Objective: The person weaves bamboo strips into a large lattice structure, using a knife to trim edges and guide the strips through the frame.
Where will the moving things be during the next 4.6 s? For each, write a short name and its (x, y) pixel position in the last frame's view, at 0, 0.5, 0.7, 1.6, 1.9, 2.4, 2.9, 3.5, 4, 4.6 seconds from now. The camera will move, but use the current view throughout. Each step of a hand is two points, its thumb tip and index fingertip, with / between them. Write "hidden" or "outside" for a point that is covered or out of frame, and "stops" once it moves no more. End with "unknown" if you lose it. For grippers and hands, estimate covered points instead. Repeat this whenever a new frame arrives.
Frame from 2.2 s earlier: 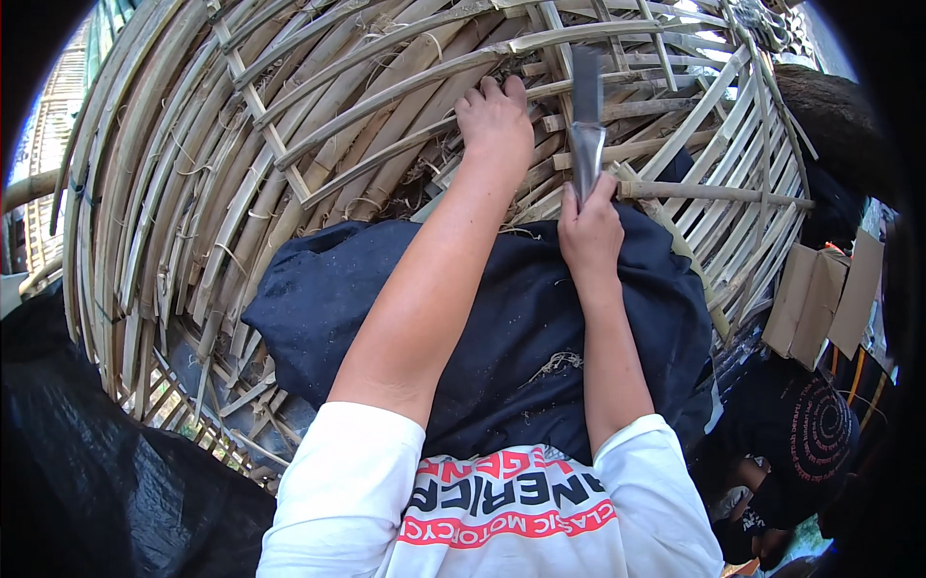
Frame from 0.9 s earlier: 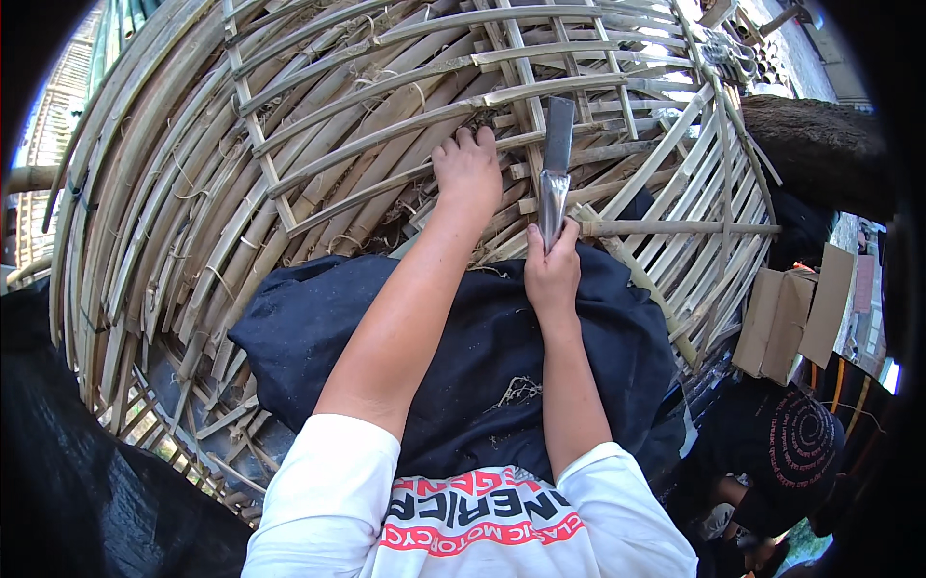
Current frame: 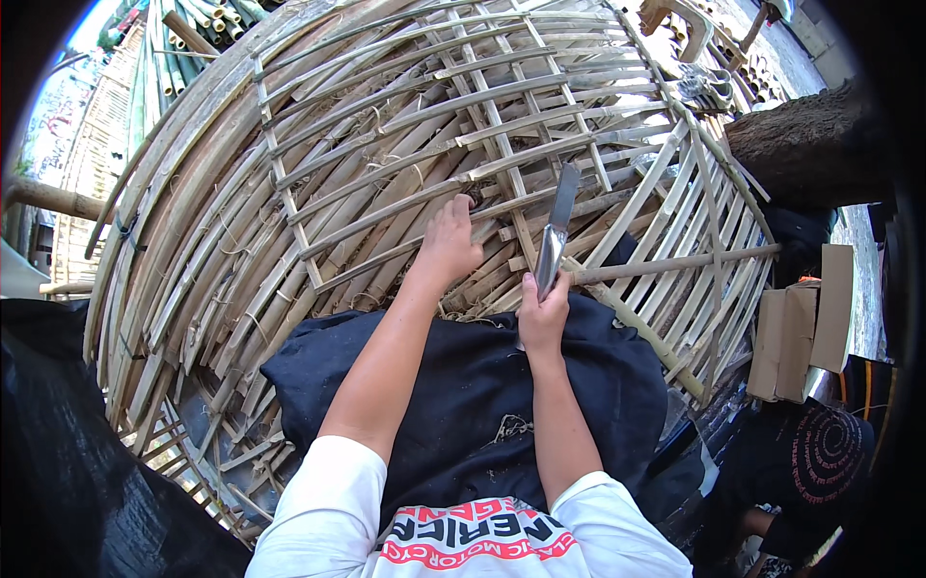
metal-handled knife: (557, 228) (528, 140) (531, 136) (542, 123) (537, 124) (507, 142) (509, 150) (573, 216) (608, 320) (608, 312)
left hand: (471, 244)/(467, 206) (438, 263)/(423, 229) (447, 250)/(424, 243) (448, 241)/(430, 241) (447, 243)/(430, 243) (435, 254)/(421, 255) (434, 255)/(420, 258) (436, 257)/(418, 260) (410, 287)/(392, 258) (356, 403)/(352, 404)
right hand: (528, 276)/(549, 269) (516, 192)/(533, 179) (518, 188)/(532, 179) (529, 181)/(536, 162) (529, 189)/(531, 163) (518, 209)/(511, 180) (515, 212)/(510, 187) (568, 281)/(570, 252) (579, 336)/(594, 313) (589, 316)/(590, 300)

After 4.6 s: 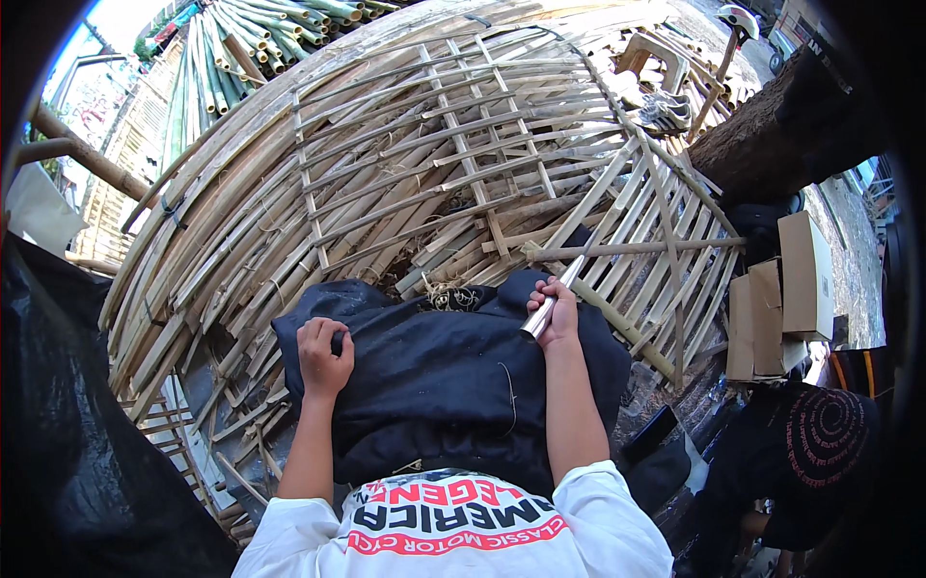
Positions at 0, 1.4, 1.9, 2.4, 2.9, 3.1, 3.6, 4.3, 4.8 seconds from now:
right hand: (545, 284)/(549, 276) (538, 292)/(545, 283) (538, 288)/(544, 283) (535, 286)/(541, 278) (535, 290)/(541, 281) (538, 292)/(543, 282) (533, 298)/(539, 287) (532, 290)/(539, 280) (534, 291)/(542, 286)

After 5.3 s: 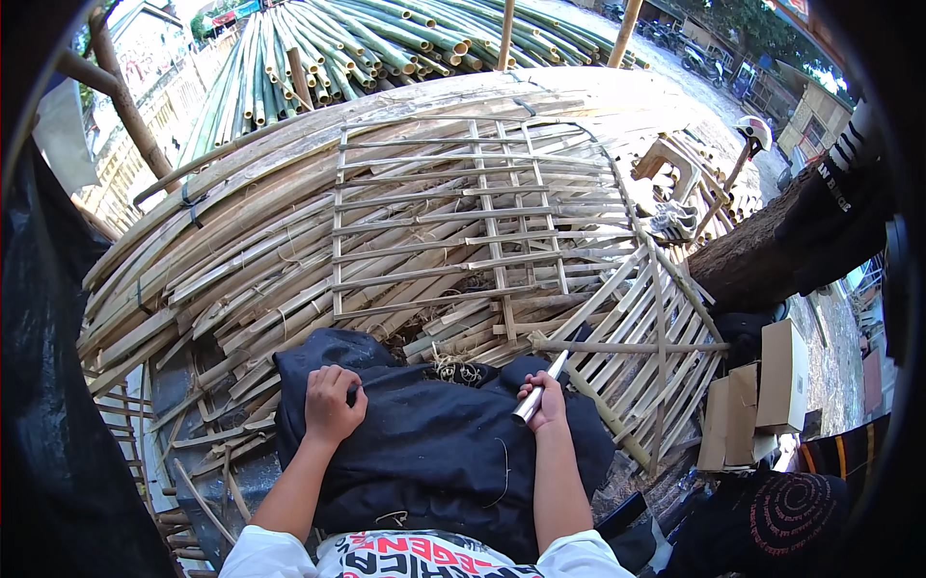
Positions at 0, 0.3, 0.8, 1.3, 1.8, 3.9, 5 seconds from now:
metal-handled knife: (551, 371) (548, 370) (540, 365) (535, 364) (543, 363) (617, 361) (617, 361)
bamboo lattice panel: (441, 214) (441, 214) (441, 214) (441, 214) (441, 214) (438, 217) (462, 238)
left hand: (359, 389)/(355, 384) (359, 390)/(355, 386) (361, 389)/(357, 385) (359, 390)/(356, 384) (359, 389)/(357, 384) (325, 286)/(307, 279) (339, 237)/(338, 274)
right hand: (533, 376)/(538, 374) (527, 376)/(526, 376) (516, 377)/(522, 371) (512, 377)/(519, 370) (521, 376)/(528, 370) (609, 413)/(626, 395) (598, 255)/(583, 275)

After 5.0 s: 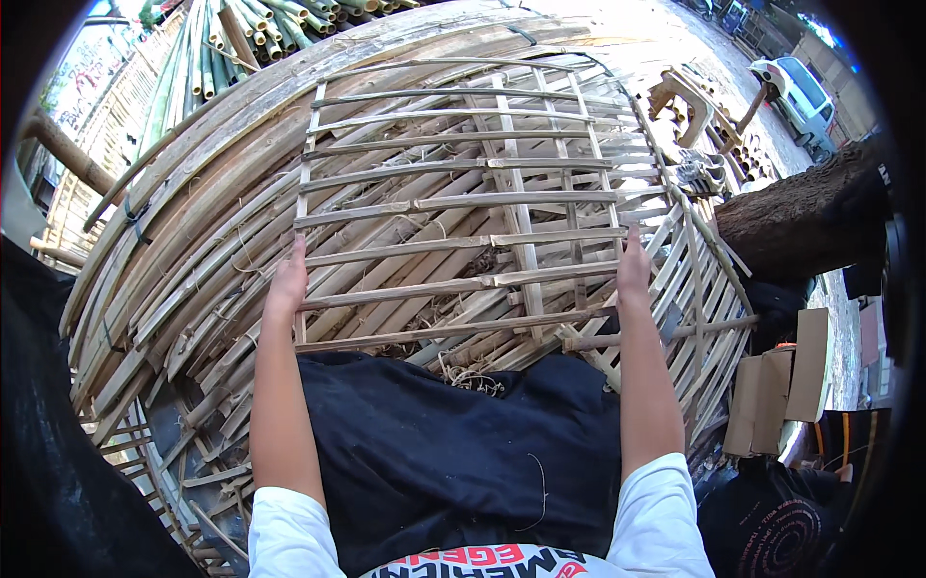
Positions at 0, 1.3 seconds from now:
bamboo lattice panel: (456, 199) (237, 303)
right hand: (636, 221)/(615, 244) (567, 432)/(599, 398)

